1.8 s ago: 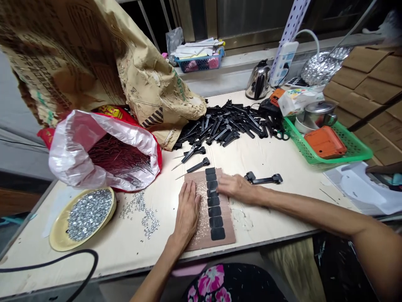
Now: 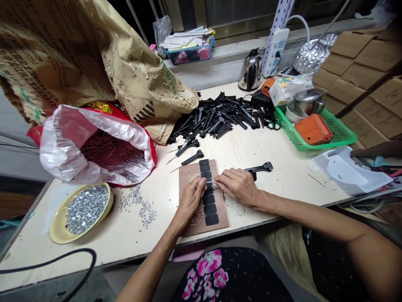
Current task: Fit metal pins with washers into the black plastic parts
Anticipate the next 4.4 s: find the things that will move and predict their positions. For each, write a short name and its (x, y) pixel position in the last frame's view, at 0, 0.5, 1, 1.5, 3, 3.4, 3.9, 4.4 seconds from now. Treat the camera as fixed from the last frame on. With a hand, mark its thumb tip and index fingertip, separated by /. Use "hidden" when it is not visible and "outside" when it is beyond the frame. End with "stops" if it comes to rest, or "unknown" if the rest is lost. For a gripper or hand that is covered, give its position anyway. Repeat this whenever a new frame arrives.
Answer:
black plastic part with metal pin: (240, 178) (240, 180) (237, 178) (231, 180) (236, 178) (234, 178) (231, 177) (228, 175)
left hand: (206, 179)/(206, 191) (206, 178)/(204, 190) (202, 177)/(202, 190) (201, 179)/(202, 188) (207, 176)/(205, 174) (204, 174)/(203, 172) (202, 173)/(201, 172) (196, 171)/(198, 167)
right hand: (219, 183)/(219, 183) (218, 184)/(218, 184) (215, 182)/(213, 181) (212, 179)/(213, 185) (216, 178)/(215, 178) (213, 177)/(212, 174) (210, 177)/(208, 175) (211, 172)/(210, 172)

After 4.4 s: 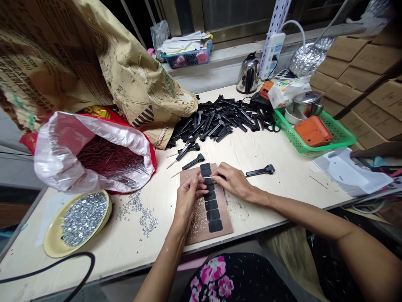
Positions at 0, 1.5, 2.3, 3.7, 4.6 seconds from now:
black plastic part with metal pin: (230, 179) (262, 178) (282, 187) stops
black plastic part with metal pin: (192, 163) (192, 163) (191, 162) (212, 185) (215, 184)
left hand: (199, 177)/(200, 172) (195, 190)/(194, 179) (148, 222)/(151, 215) (171, 193)/(173, 189) (181, 189)/(181, 186)
right hand: (214, 176)/(213, 177) (236, 190)/(236, 190) (181, 170)/(183, 170) (186, 190)/(187, 189) (192, 189)/(192, 188)

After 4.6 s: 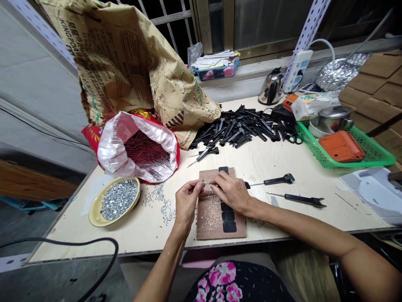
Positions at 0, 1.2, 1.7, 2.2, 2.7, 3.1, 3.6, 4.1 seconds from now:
black plastic part with metal pin: (234, 185) (240, 183) stops
left hand: (203, 183)/(203, 181) (210, 183)/(208, 183) (210, 182)/(209, 180) (211, 182)/(211, 181) (215, 181)/(214, 186) (214, 180)/(215, 185) (212, 179)/(214, 187) (211, 177)/(212, 187)
right hand: (213, 185)/(212, 184) (219, 183)/(220, 186) (217, 182)/(218, 184) (219, 183)/(218, 183) (222, 182)/(224, 187) (220, 182)/(222, 183) stops

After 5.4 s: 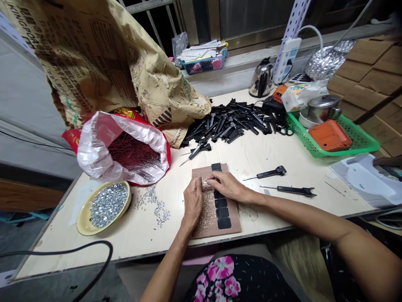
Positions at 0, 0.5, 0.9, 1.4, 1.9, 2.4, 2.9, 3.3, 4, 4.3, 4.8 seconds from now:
black plastic part with metal pin: (230, 184) (232, 184) (234, 181) (230, 186) (233, 186) (239, 182) (240, 182) (239, 180) (237, 185) (234, 188) (233, 189)
left hand: (200, 179)/(202, 189) (202, 180)/(203, 190) (201, 182)/(205, 190) stops
right hand: (208, 182)/(210, 185) (210, 184)/(210, 184) (211, 182)/(211, 182) (210, 184)/(214, 188) (214, 183)/(213, 184) (216, 184)/(215, 185) (217, 183)/(217, 185) (217, 183)/(216, 185) (215, 187)/(215, 188) stops

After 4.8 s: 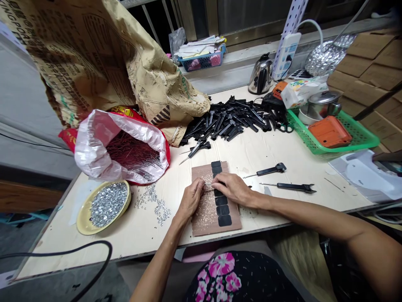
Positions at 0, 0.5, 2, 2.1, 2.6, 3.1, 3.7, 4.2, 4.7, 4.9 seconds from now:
black plastic part with metal pin: (233, 186) (234, 184) (246, 183) (246, 184) (274, 172) (278, 175) stops
black plastic part with metal pin: (196, 149) (196, 149) (196, 149) (196, 149) (196, 149) (199, 154) (202, 167) (199, 192) (204, 188) (206, 189)
left hand: (203, 181)/(203, 191) (201, 179)/(209, 189) (204, 186)/(203, 174) (204, 187)/(203, 174) (203, 188)/(200, 176) (149, 210)/(150, 202) (166, 215)/(171, 213) (160, 199)/(164, 198) (164, 193)/(167, 191) (168, 192)/(168, 191)
right hand: (213, 184)/(212, 186) (215, 183)/(215, 183) (229, 194)/(233, 196) (227, 194)/(232, 196) (253, 184)/(254, 183) (186, 162)/(187, 162) (190, 174)/(184, 172) (182, 198)/(175, 195) (183, 193)/(175, 188) (183, 194)/(178, 189)

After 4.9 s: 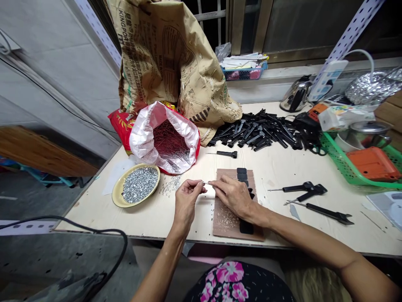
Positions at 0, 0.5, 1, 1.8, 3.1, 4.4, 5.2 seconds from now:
black plastic part with metal pin: (236, 189) (241, 192) (245, 190) (249, 190) (256, 189) (255, 193) (267, 195)
left hand: (204, 183)/(202, 182) (208, 187)/(207, 184) (213, 189)/(211, 187) (221, 189)/(218, 191) (231, 186)/(226, 192) (231, 186)/(228, 192) (232, 190)/(230, 177)
right hand: (215, 188)/(209, 183) (219, 190)/(217, 189) (225, 191)/(222, 191) (229, 191)/(229, 192) (238, 189)/(236, 192) (237, 187)/(238, 190) (252, 189)/(253, 193)

